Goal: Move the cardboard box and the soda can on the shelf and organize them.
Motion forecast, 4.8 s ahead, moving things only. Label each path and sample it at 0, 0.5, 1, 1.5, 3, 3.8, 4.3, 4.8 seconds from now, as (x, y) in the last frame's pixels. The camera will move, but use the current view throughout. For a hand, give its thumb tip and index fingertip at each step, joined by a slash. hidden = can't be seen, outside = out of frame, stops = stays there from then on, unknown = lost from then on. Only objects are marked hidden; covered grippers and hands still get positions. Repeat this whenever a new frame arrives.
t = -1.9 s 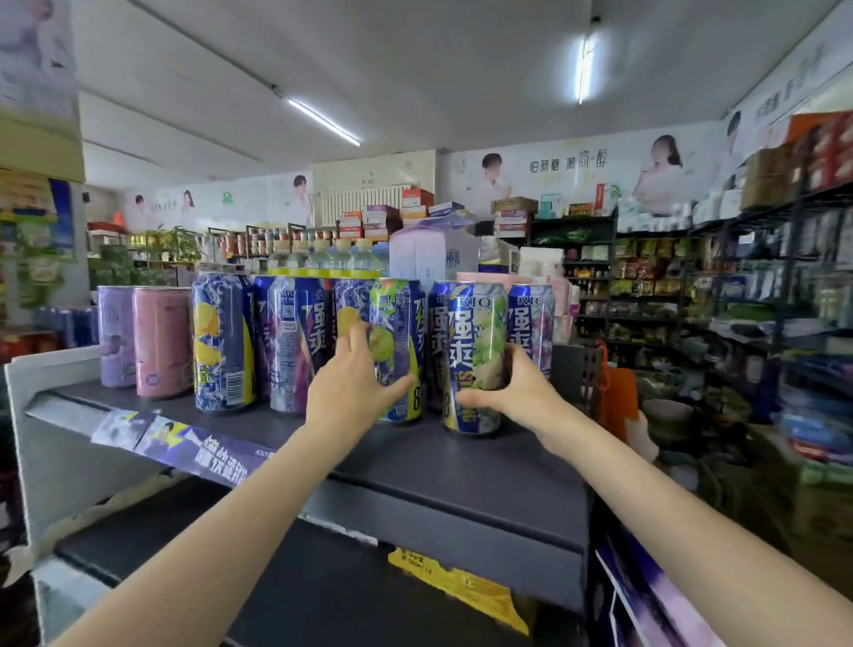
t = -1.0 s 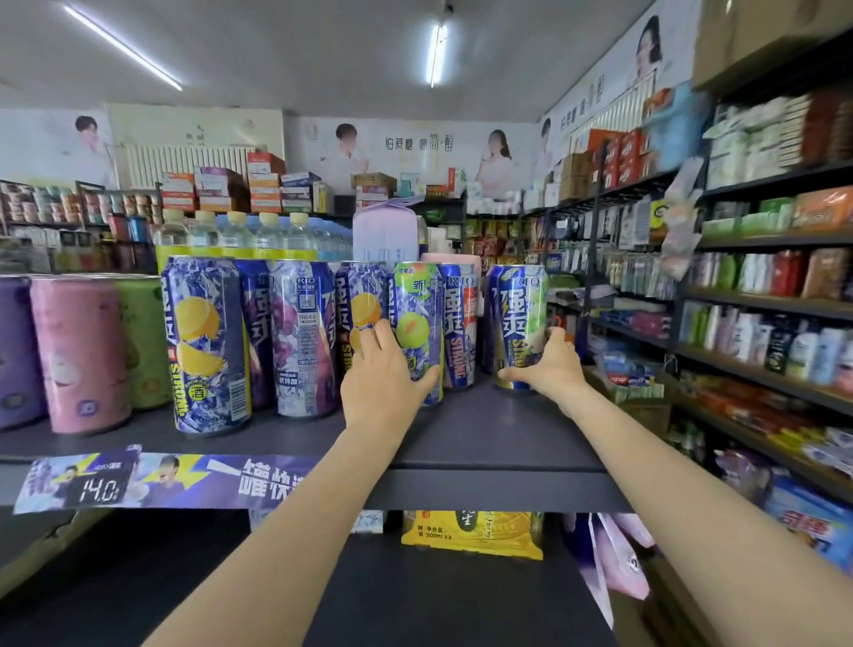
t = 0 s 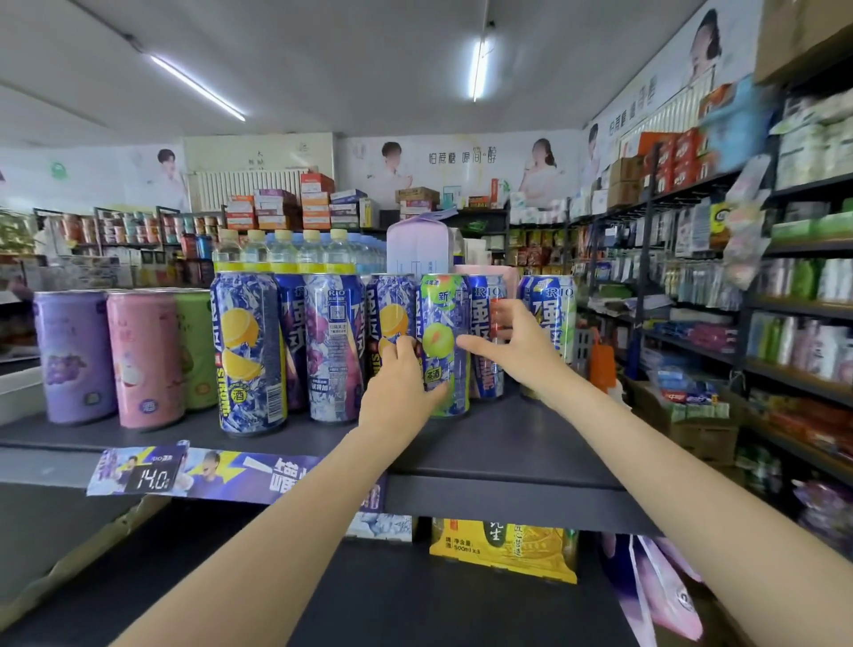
blue Strong can with green fruit and green rim: (445, 344) (464, 347) (548, 347) stops
left hand: (446, 379)/(414, 348) (409, 389)/(394, 362) (406, 394)/(415, 343) (406, 392)/(413, 347) (395, 419)/(398, 378) (421, 377)/(419, 336) (493, 387)/(452, 327) (502, 386)/(457, 314)
right hand: (455, 339)/(486, 304) (435, 361)/(477, 316) (529, 360)/(568, 320) (520, 378)/(569, 339) (464, 364)/(514, 334) (523, 355)/(547, 328) (533, 386)/(550, 333) (531, 384)/(542, 339)

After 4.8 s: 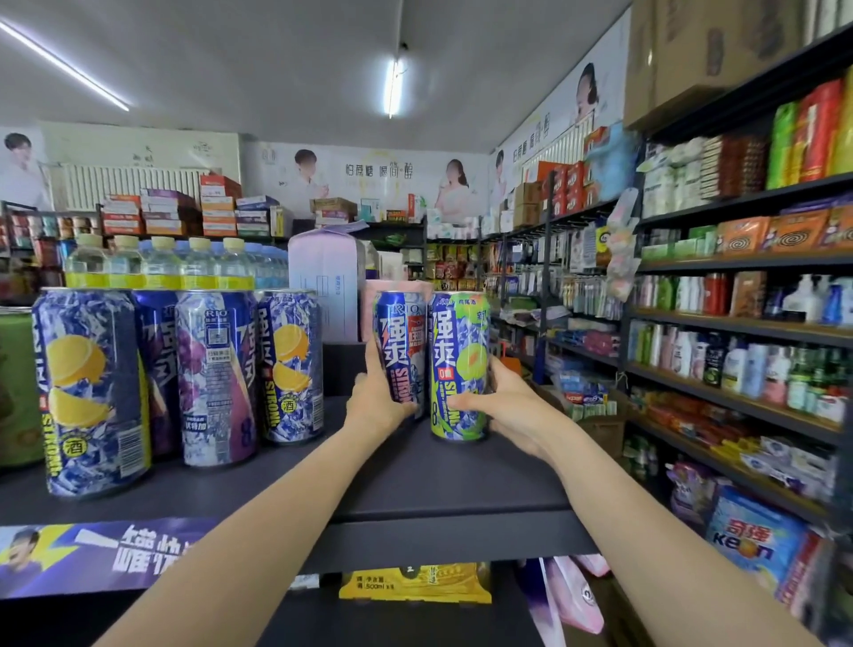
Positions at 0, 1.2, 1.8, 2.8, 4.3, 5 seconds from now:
blue and pink Strong can: (400, 354) (383, 358) hidden hidden hidden hidden
blue and yellow lemon Strong can: (289, 365) (288, 364) (362, 372) (388, 367) stops
blue and purple grape Strong can: (217, 378) (218, 373) (216, 366) (243, 372) (353, 352) (341, 353)
left hand: (416, 406)/(367, 332) (197, 436)/(188, 367) (238, 422)/(166, 333) (255, 416)/(197, 336) (372, 378)/(319, 343) (350, 388)/(306, 349)
right hand: (442, 403)/(453, 356) (256, 397)/(325, 346) (336, 407)/(378, 360) (360, 414)/(426, 353) (363, 388)/(402, 301) (362, 389)/(403, 303)

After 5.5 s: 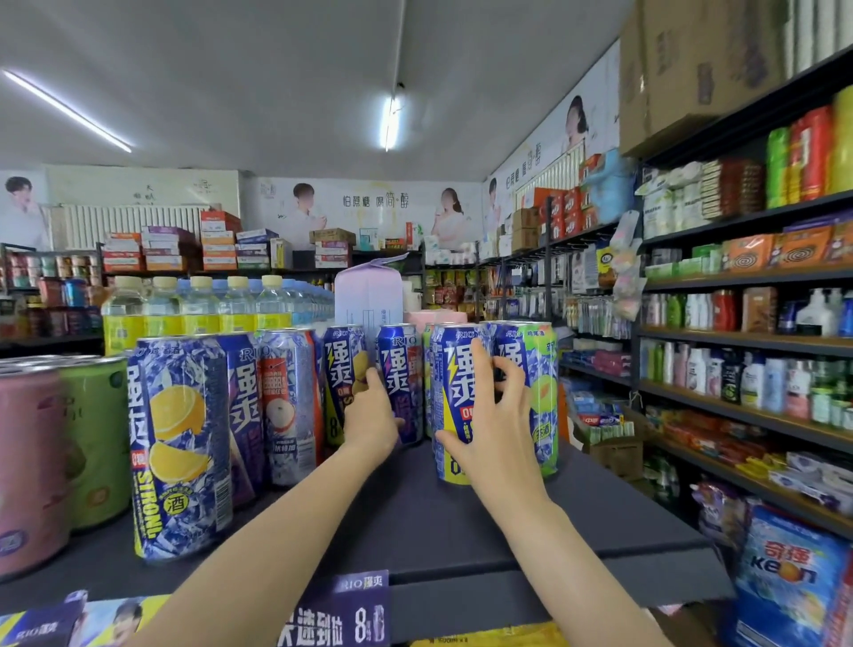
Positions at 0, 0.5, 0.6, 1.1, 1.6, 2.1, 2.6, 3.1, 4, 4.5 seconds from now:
blue and yellow lemon Strong can: (180, 446) (180, 446) (180, 446) (182, 437) (191, 429) (196, 430) (189, 433) (149, 434) (270, 424) (327, 406)
blue and red Strong can: (289, 404) (289, 404) (289, 404) (291, 405) (335, 400) (383, 391) (379, 388) (380, 395) hidden hidden
blue and purple grape Strong can: (241, 416) (241, 416) (241, 416) (241, 416) (241, 416) (235, 415) (229, 415) (223, 414) (391, 406) (392, 406)
left hand: (392, 416)/(372, 372) (401, 423)/(385, 365) (384, 420)/(378, 359) (200, 438)/(140, 372) (213, 428)/(141, 394) (215, 433)/(147, 397) (213, 434)/(152, 397) (189, 438)/(115, 402) (311, 439)/(251, 391) (358, 424)/(297, 377)
right hand: (434, 424)/(476, 334) (437, 425)/(479, 332) (439, 425)/(480, 337) (268, 439)/(322, 385) (309, 439)/(370, 387) (356, 432)/(417, 388) (351, 420)/(395, 374) (197, 442)/(253, 393) (371, 431)/(421, 390) (440, 432)/(445, 388)

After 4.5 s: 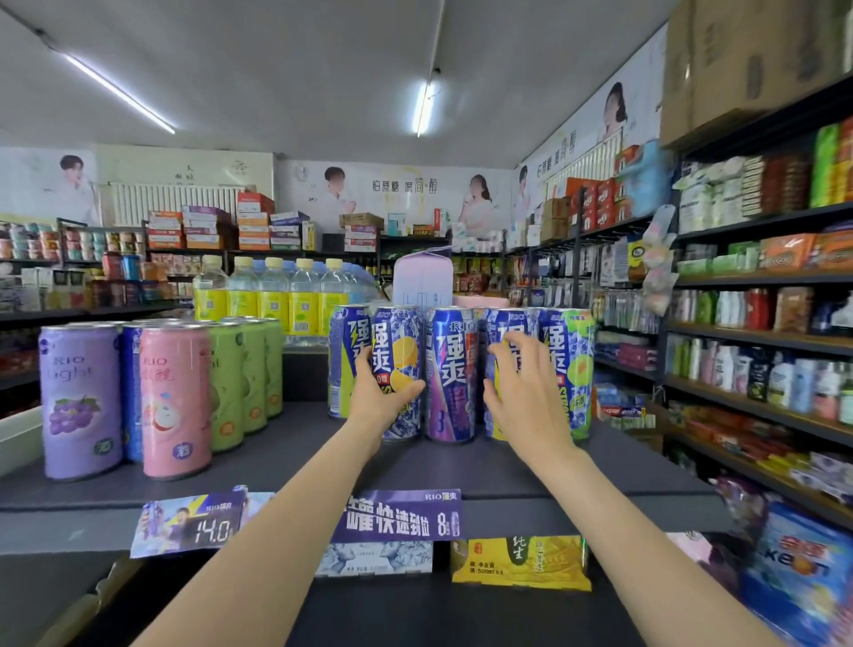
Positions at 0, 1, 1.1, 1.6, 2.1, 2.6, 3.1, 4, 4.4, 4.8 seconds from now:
blue and lime Strong can: (348, 360) (348, 360) (348, 360) (348, 360) (348, 360) (354, 356) (352, 357) (406, 377) stops
left hand: (424, 386)/(370, 346) (423, 410)/(381, 357) (424, 409)/(381, 356) (432, 397)/(407, 358) (456, 419)/(431, 355) (403, 379)/(374, 327) (372, 377)/(320, 316) (426, 397)/(372, 322) stops
right hand: (492, 396)/(497, 360) (488, 397)/(510, 335) (488, 395)/(510, 335) (489, 399)/(510, 335) (493, 402)/(511, 335) (462, 378)/(486, 315) (424, 382)/(429, 330) (473, 381)/(493, 309) (462, 417)/(499, 328) (465, 417)/(499, 335)

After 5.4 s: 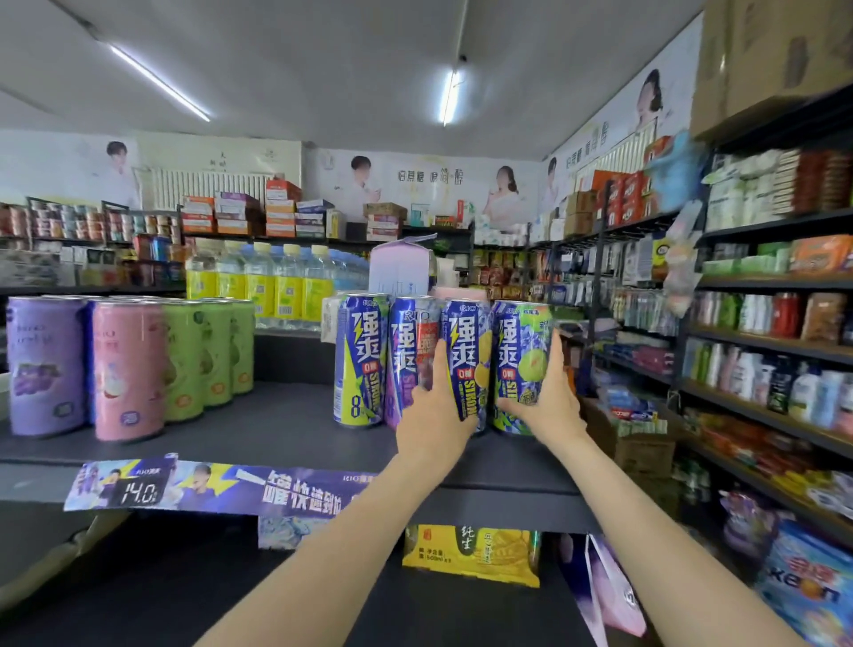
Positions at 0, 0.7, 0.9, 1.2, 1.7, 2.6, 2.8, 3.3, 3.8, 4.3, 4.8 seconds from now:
pink RIO can: (128, 370) (128, 370) (128, 370) (128, 370) (128, 370) (241, 360) (249, 352) (254, 345) (238, 342) outside outside
purple RIO Light can: (48, 365) (48, 365) (48, 365) (48, 365) (48, 365) (48, 365) (48, 365) (48, 365) (48, 365) (34, 366) (153, 378)
left hand: (476, 410)/(437, 334) (476, 414)/(443, 335) (473, 414)/(442, 336) (393, 383)/(379, 315) (46, 358)/(40, 296) (161, 347)/(166, 307) (162, 341)/(171, 303) (165, 336)/(172, 299) (159, 340)/(174, 299) (57, 363)/(39, 336) (170, 374)/(173, 338)
right hand: (495, 398)/(554, 331) (494, 399)/(551, 330) (493, 402)/(546, 339) (507, 366)/(550, 316) (150, 390)/(202, 324) (243, 374)/(288, 339) (253, 365)/(285, 341) (271, 386)/(299, 370) (274, 371)/(302, 355) (123, 348)/(147, 316) (151, 420)/(199, 367)

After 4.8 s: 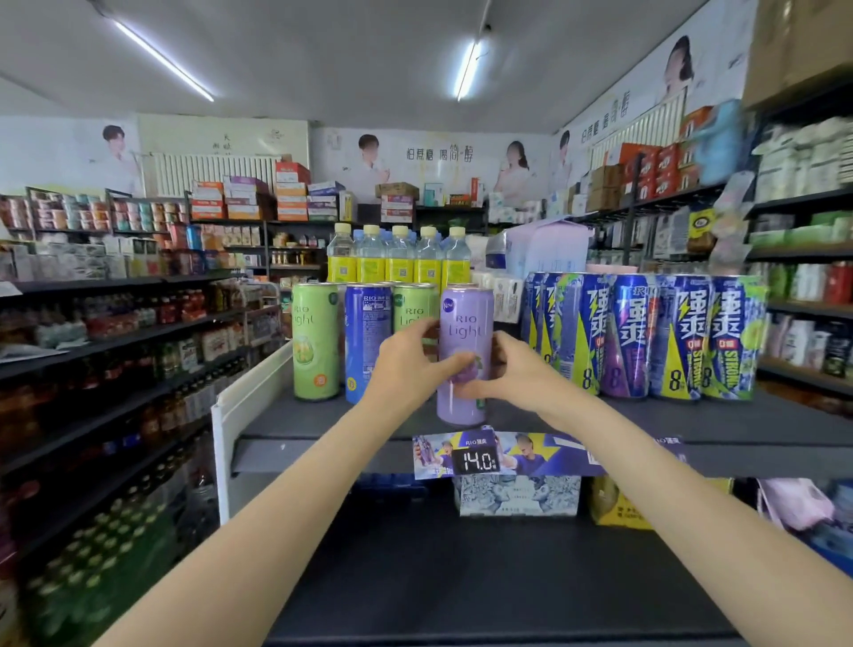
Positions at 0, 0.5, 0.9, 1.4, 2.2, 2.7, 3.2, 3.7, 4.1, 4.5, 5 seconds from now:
purple RIO Light can: (465, 355) (472, 331) (467, 329) (464, 329) (471, 322) (471, 322) (471, 322) (471, 322) (471, 322) hidden hidden
blue RIO Light can: (365, 340) (365, 340) (365, 340) (365, 340) (374, 342) (437, 351) (483, 347) (482, 340) (480, 340) stops
green RIO Light can: (414, 327) (414, 327) (414, 327) (414, 327) (414, 341) (416, 341) (418, 342) (417, 340) (419, 341) (428, 338) (435, 333)
left hand: (470, 351)/(445, 318) (392, 324)/(354, 276) (390, 327)/(354, 276) (389, 325)/(352, 272) (390, 340)/(348, 273) (456, 344)/(419, 284) (470, 332)/(462, 272) (421, 373)/(394, 334) (435, 375)/(392, 338) (444, 369)/(405, 347) (448, 363)/(418, 347)
right hand: (450, 395)/(462, 345) (459, 361)/(482, 336) (461, 355)/(477, 339) (461, 353)/(472, 337) (401, 355)/(424, 315) (465, 389)/(455, 352) (476, 384)/(472, 341) (473, 374)/(485, 338) (466, 378)/(483, 348) stops

